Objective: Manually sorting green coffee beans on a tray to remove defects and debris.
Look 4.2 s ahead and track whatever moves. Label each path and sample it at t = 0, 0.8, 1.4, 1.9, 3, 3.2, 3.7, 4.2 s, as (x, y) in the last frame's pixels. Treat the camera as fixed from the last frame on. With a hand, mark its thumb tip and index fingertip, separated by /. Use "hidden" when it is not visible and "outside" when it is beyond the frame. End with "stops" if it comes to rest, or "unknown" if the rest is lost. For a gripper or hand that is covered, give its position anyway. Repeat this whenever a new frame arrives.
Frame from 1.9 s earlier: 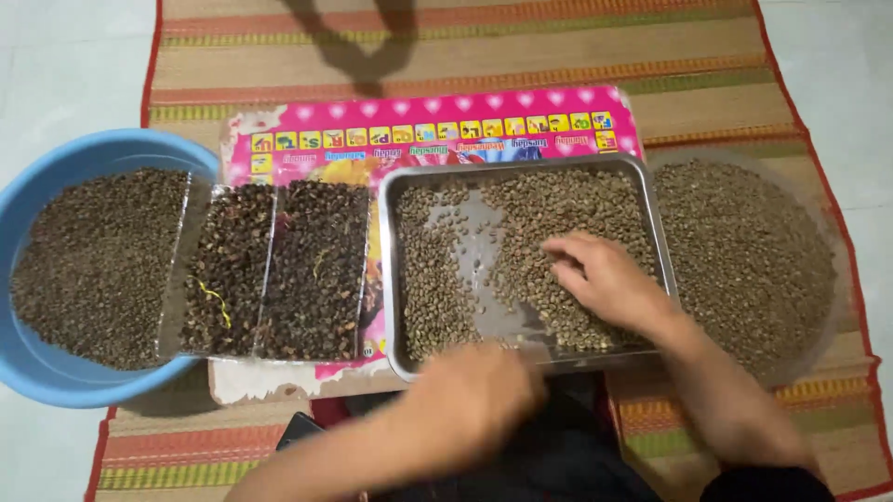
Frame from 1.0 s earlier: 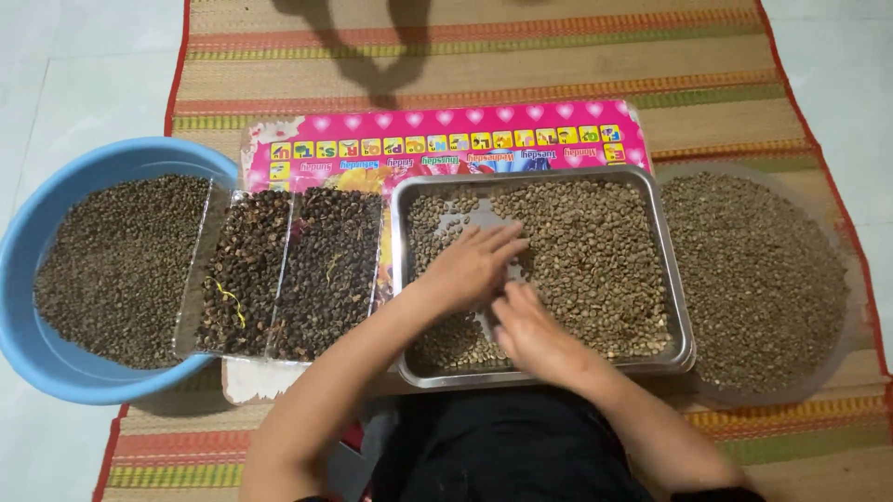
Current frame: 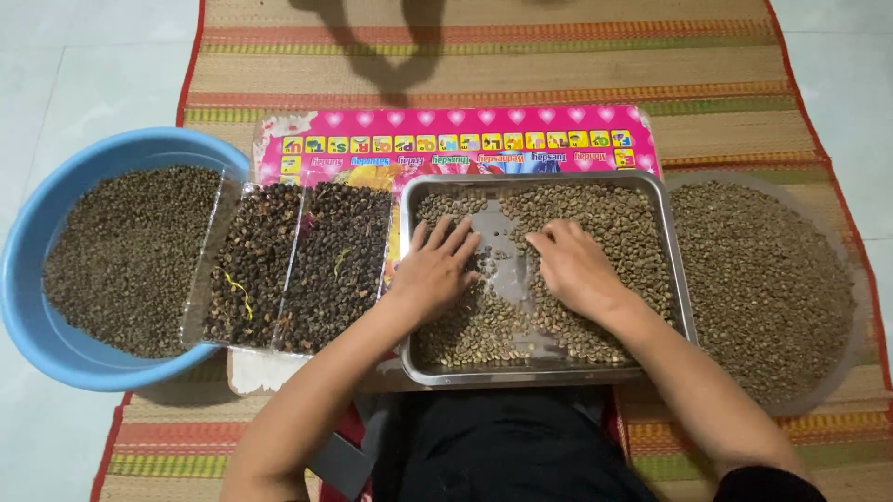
left hand: (475, 273)/(477, 235) (484, 230)/(486, 232) (463, 231)/(469, 217) (443, 209)/(451, 204) (470, 249)/(472, 242) (497, 280)/(494, 270) (513, 308)/(519, 296) (492, 281)/(500, 274)
right hand: (549, 263)/(532, 247) (546, 224)/(539, 218) (543, 222)/(544, 219) (525, 229)/(522, 226) (517, 239)/(512, 234) (559, 211)/(542, 208) (553, 297)/(555, 289) (542, 294)/(551, 290)

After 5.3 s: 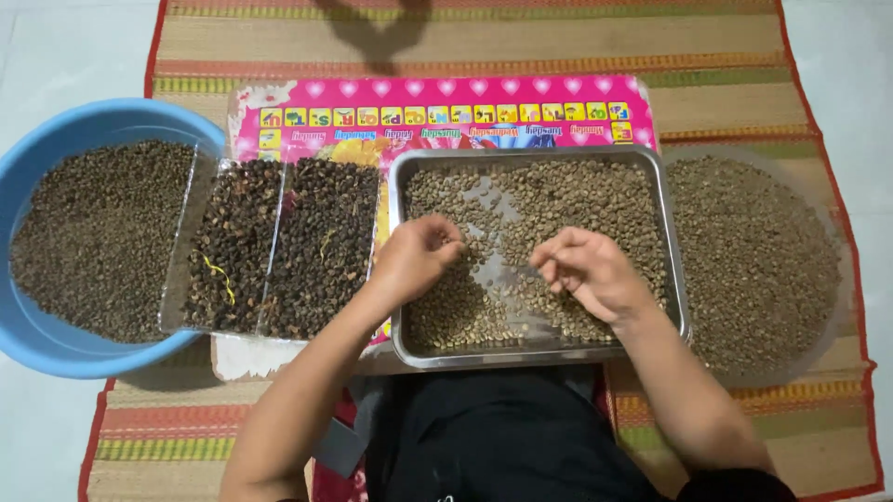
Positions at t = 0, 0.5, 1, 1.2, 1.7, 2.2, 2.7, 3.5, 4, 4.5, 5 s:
left hand: (461, 254)/(461, 245) (476, 240)/(480, 233) (421, 274)/(422, 271) (421, 299)/(417, 295) (421, 315)/(422, 307) (523, 270)/(525, 252) (451, 275)/(449, 267) (468, 270)/(471, 264) (494, 250)/(497, 258) (455, 244)/(456, 239) (501, 255)/(502, 262)
right hand: (554, 257)/(550, 257) (596, 261)/(587, 261) (523, 306)/(515, 295) (483, 290)/(476, 285) (470, 288)/(471, 287) (602, 242)/(591, 236) (539, 259)/(536, 251) (526, 259)/(527, 252) (540, 256)/(535, 250) (508, 262)/(517, 265) (567, 234)/(554, 223)

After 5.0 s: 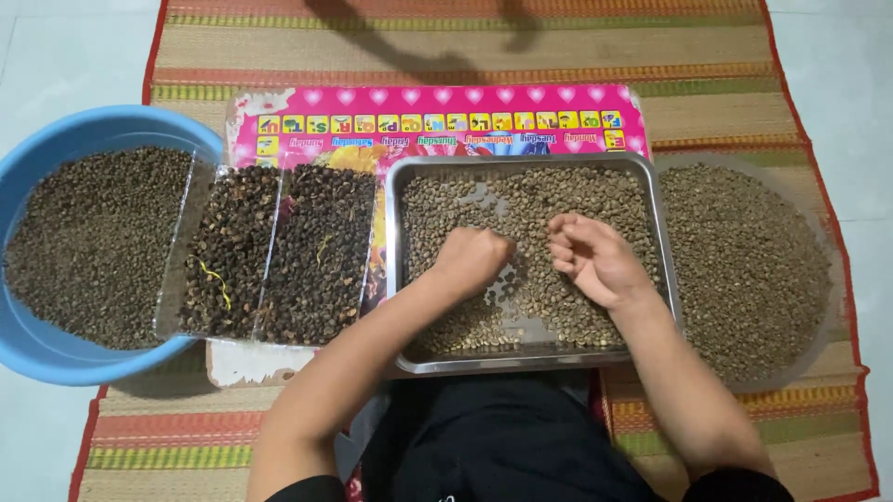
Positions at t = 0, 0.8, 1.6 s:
left hand: (499, 252)/(499, 259) (453, 234)/(451, 238) (415, 254)/(424, 254)
right hand: (565, 230)/(551, 220) (519, 246)/(520, 242) (515, 281)/(494, 239)

